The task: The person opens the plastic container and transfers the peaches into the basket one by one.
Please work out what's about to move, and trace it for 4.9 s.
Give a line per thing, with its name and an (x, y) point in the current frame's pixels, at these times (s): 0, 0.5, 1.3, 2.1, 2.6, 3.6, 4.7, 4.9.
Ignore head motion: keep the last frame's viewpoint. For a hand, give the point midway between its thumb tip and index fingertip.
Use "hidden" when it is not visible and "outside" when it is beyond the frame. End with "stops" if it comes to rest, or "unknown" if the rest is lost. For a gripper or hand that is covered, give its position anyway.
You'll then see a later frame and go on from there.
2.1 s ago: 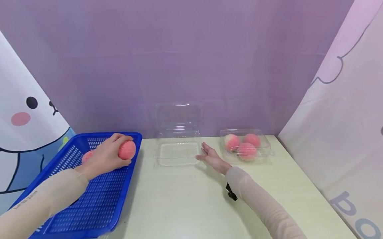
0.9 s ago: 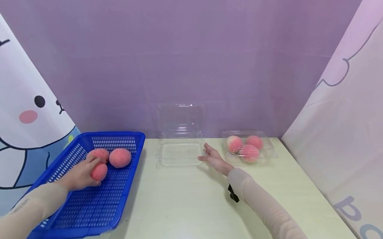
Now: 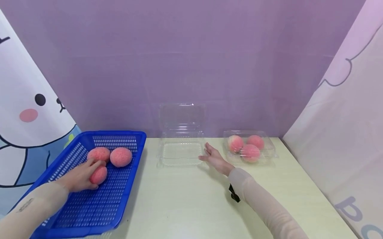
clear plastic clamshell container: (249, 146) (249, 146) (249, 146) (249, 146) (249, 146) (249, 147) (242, 148) (240, 148)
pink peach: (235, 143) (235, 143) (235, 143) (235, 143) (235, 143) (235, 143) (229, 145) (227, 146)
left hand: (101, 175) (98, 175) (106, 172) (163, 175) (206, 181) (227, 150) (223, 156) (221, 157)
right hand: (202, 150) (202, 150) (203, 150) (213, 159) (238, 163) (282, 150) (267, 150) (265, 151)

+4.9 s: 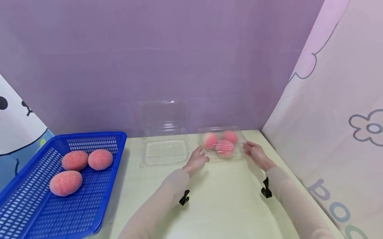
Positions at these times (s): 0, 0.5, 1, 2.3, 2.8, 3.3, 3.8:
left hand: (204, 152) (201, 152) (200, 153) (210, 146) stops

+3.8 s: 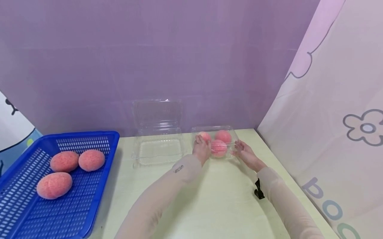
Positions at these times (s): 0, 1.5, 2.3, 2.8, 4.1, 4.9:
left hand: (207, 143) (210, 143) (228, 144) (231, 143) (221, 137) unknown

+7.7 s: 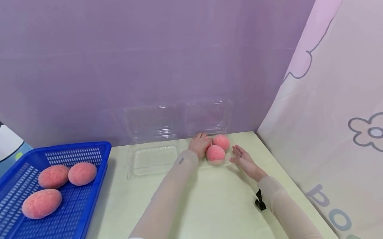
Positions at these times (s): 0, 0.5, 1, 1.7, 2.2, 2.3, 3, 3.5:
pink peach: (203, 143) (203, 144) (204, 138) (195, 145) (177, 149) (172, 151) (137, 157) (100, 162)
left hand: (207, 145) (207, 143) (209, 139) (199, 146) (181, 150) (176, 152) (142, 159) (106, 161)

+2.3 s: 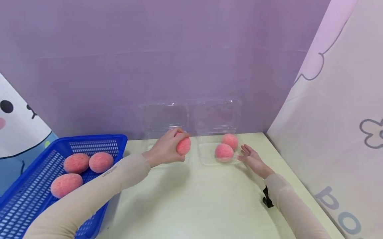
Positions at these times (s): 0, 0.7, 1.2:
pink peach: (183, 145) (150, 149) (118, 151)
left hand: (186, 147) (155, 151) (123, 151)

